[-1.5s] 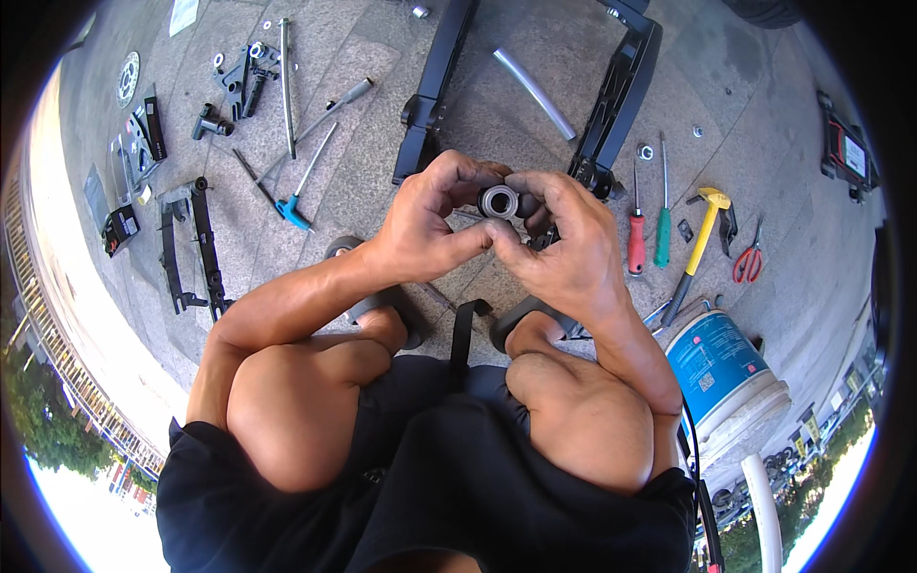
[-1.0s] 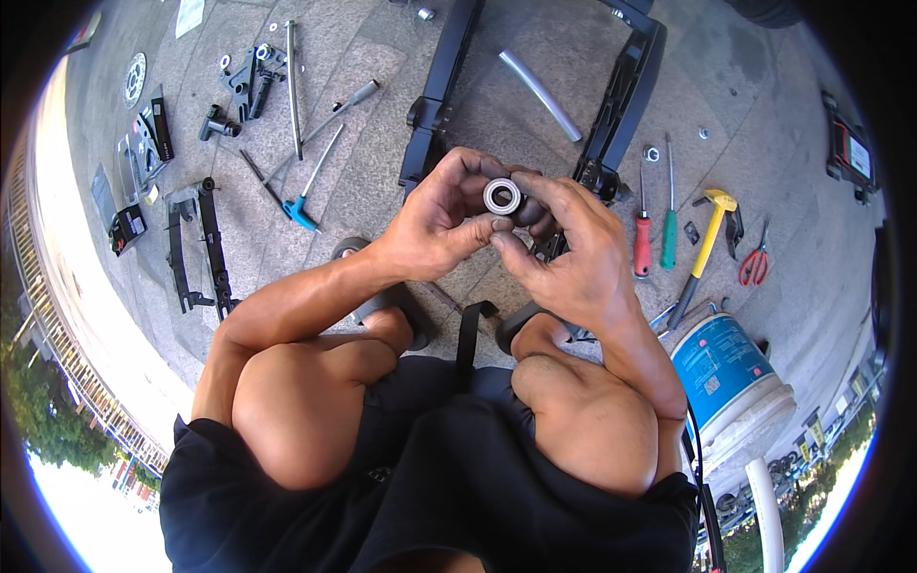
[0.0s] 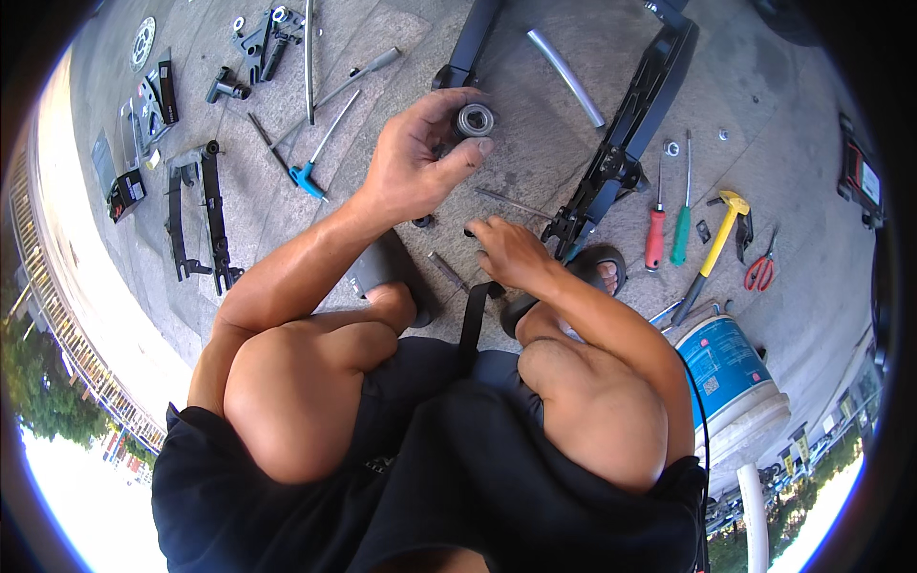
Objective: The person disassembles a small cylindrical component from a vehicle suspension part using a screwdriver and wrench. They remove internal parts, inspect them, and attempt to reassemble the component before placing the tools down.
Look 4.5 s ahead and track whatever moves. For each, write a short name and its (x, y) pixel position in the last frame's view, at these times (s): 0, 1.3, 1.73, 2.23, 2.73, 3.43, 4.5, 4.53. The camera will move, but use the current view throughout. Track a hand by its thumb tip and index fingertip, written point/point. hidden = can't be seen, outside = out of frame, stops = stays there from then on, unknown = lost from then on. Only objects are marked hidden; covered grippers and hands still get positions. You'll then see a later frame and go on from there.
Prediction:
black cylindrical bushing with silver bearing: (474, 120) (480, 150) (477, 157) (467, 149) (469, 149) (422, 163) (368, 128) (367, 128)
large red-handled screwdriver: (655, 225) (650, 232) (597, 225) (589, 221) (590, 204) (594, 187) (505, 203) (500, 204)
left hand: (482, 151)/(480, 103) (509, 170)/(497, 147) (509, 175)/(489, 154) (501, 164)/(498, 139) (481, 163)/(506, 129) (428, 154)/(450, 131) (330, 95)/(375, 105) (329, 96)/(372, 105)
right hand: (485, 248)/(472, 227) (670, 272)/(700, 241) (648, 284)/(658, 251) (631, 288)/(659, 248) (647, 267)/(668, 232) (631, 244)/(662, 196) (542, 258)/(520, 198) (540, 260)/(515, 199)

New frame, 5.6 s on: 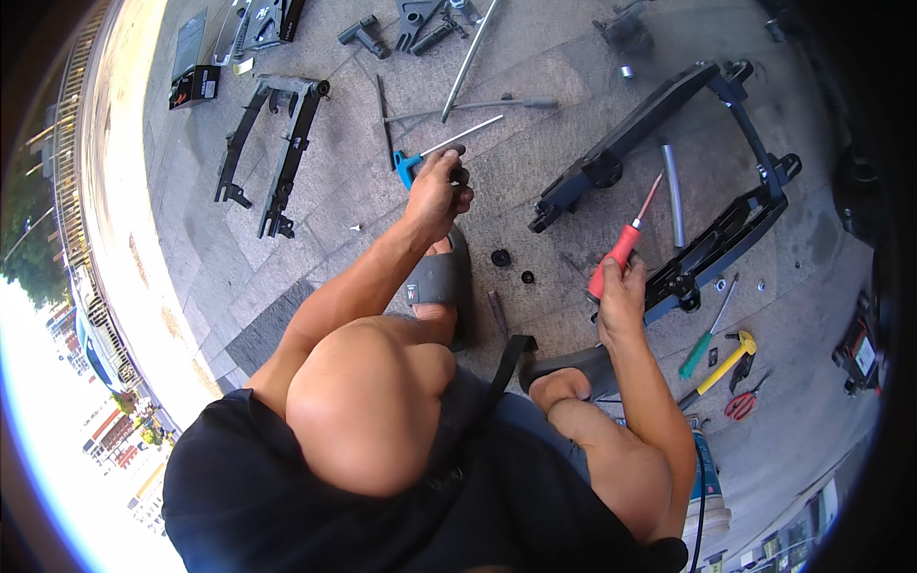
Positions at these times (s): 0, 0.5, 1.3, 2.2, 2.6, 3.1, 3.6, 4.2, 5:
black cylindrical bushing with silver bearing: (457, 175) (475, 177) (454, 193) (454, 178) (462, 189) (453, 204) (451, 206) (456, 219) (462, 214)
large red-handled screwdriver: (628, 239) (658, 219) (512, 186) (507, 176) (486, 194) (455, 215) (449, 220) (454, 228) (457, 212)
left hand: (454, 153)/(464, 150) (490, 189)/(474, 162) (472, 198)/(457, 183) (470, 184)/(460, 167) (473, 198)/(466, 175) (463, 211)/(451, 193) (462, 215)/(460, 193) (458, 233)/(459, 207) (463, 225)/(465, 200)
right hand: (606, 256)/(615, 248) (640, 262)/(668, 232) (533, 205)/(553, 176) (536, 203)/(554, 173) (521, 223)/(525, 188) (486, 254)/(482, 219) (481, 255)/(475, 221) (476, 255)/(472, 225) (474, 227)/(479, 199)

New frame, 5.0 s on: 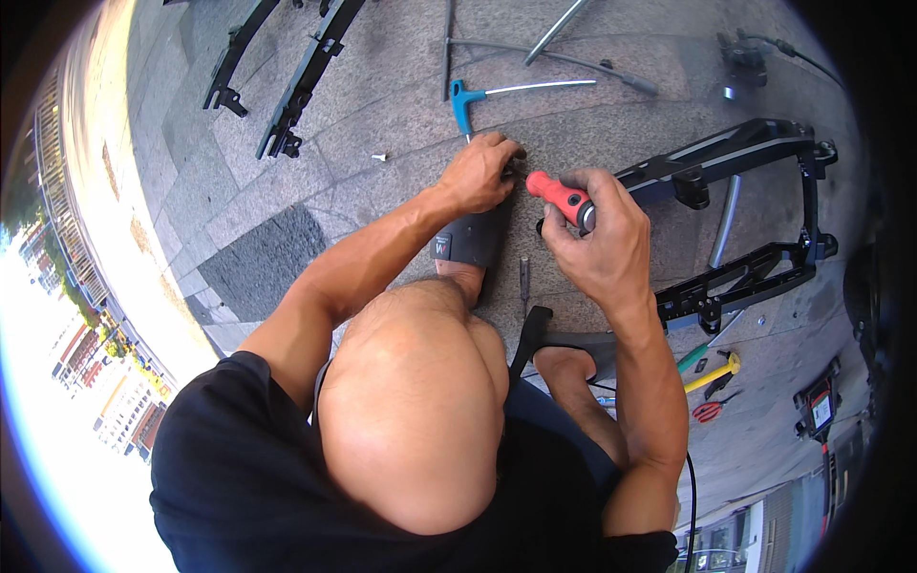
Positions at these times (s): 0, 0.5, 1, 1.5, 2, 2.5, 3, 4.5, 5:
black cylindrical bushing with silver bearing: (512, 168) (506, 169) (494, 167) (538, 150) (570, 169) (569, 157) (595, 172) (605, 197) (598, 191)
large red-handled screwdriver: (542, 185) (544, 193) (556, 187) (677, 182) (719, 199) (717, 211) (713, 224) (741, 292) (756, 333)
left hand: (509, 180)/(518, 152) (510, 182)/(520, 153) (504, 181)/(507, 155) (561, 166)/(561, 138) (581, 192)/(590, 155) (581, 180)/(584, 163) (618, 190)/(605, 166) (633, 213)/(613, 188) (632, 209)/(611, 186)
right hand: (557, 208)/(574, 179) (566, 220)/(581, 191) (586, 212)/(612, 179) (790, 208)/(795, 171) (831, 295)/(852, 226) (828, 251)/(829, 197) (841, 352)/(838, 255) unknown

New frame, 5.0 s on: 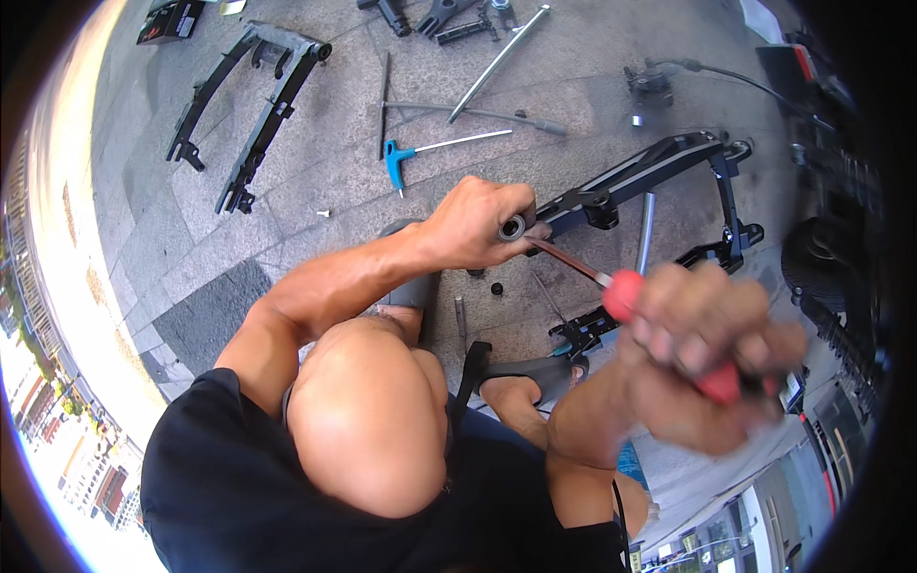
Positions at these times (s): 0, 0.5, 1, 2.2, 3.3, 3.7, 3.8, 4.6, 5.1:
black cylindrical bushing with silver bearing: (512, 226) (518, 228) (515, 231) (525, 226) (525, 211) (527, 214) (522, 214) (512, 192) (621, 166)
large red-handled screwdriver: (625, 295) (664, 336) (617, 291) (613, 281) (627, 310) (605, 303) (595, 302) (689, 266) (759, 277)
left hand: (543, 237)/(522, 220) (545, 242)/(529, 223) (543, 239)/(527, 221) (549, 249)/(535, 229) (565, 236)/(531, 220) (567, 237)/(534, 224) (564, 234)/(532, 223) (534, 219)/(538, 189) (717, 91)/(713, 107)
right hand: (761, 456)/(754, 362) (758, 505)/(766, 405) (761, 477)/(748, 368) (769, 434)/(751, 341) (713, 515)/(730, 414) (656, 527)/(692, 433) (635, 523)/(683, 428) (782, 308)/(757, 255) (820, 368)/(806, 316)

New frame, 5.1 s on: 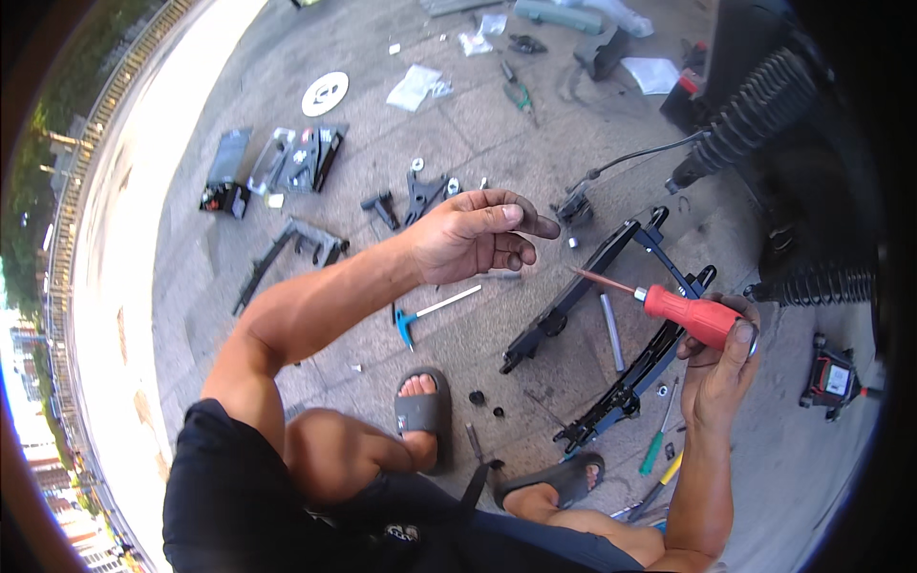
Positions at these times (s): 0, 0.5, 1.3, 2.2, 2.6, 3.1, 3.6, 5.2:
black cylindrical bushing with silver bearing: (514, 281) (578, 223) (572, 234) (543, 251) (570, 279) (594, 319) (600, 329) (611, 347)
large red-handled screwdriver: (661, 301) (669, 343) (644, 348) (618, 374) (639, 438) (638, 454) stops
left hand: (517, 209)/(534, 216) (567, 177)/(597, 219) (562, 180)/(591, 223) (567, 224)/(548, 238) (597, 288)/(576, 287) (616, 298)/(600, 313) (619, 307)/(609, 330) (625, 335)/(624, 338)
right hand: (744, 322)/(721, 298) (674, 400)/(691, 354) (657, 402)/(669, 358) (616, 398)/(633, 375) (619, 454)/(647, 441) (617, 510)/(620, 510) (565, 497)/(578, 492) (544, 537)/(545, 536)

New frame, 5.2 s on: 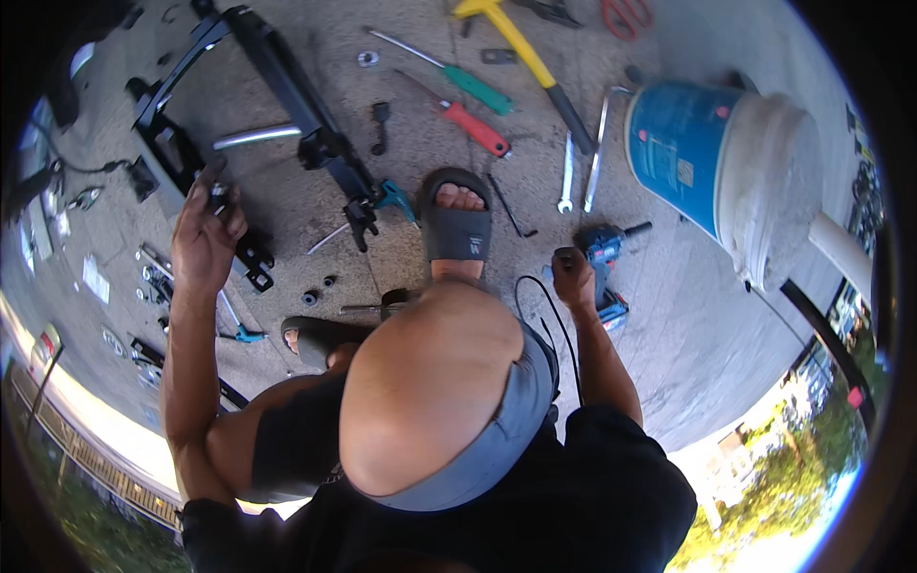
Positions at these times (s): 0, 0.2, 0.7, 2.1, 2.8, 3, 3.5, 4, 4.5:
black cylindrical bushing with silver bearing: (219, 196) (174, 200) (152, 311) (87, 307) (69, 356) (58, 375) (60, 336) (64, 351) (73, 345)
small clear-handled screwdriver: (360, 307) (360, 307) (360, 307) (360, 312) (100, 360) (111, 389) (95, 389) (95, 383) (100, 391)
left hand: (198, 188)/(223, 164) (158, 196)/(169, 183) (140, 319)/(151, 299) (74, 311)/(89, 295) (51, 352)/(55, 340) (41, 373)/(44, 362) (35, 329)/(47, 323) (36, 347)/(49, 324) (48, 337)/(62, 329)
right hand: (554, 257)/(556, 252) (517, 180)/(518, 167) (404, 51)/(407, 39) (365, 311)/(361, 296) (146, 377)/(108, 335) (139, 386)/(89, 346) (135, 376)/(79, 359) (124, 360)/(77, 352) (126, 370)/(81, 361)

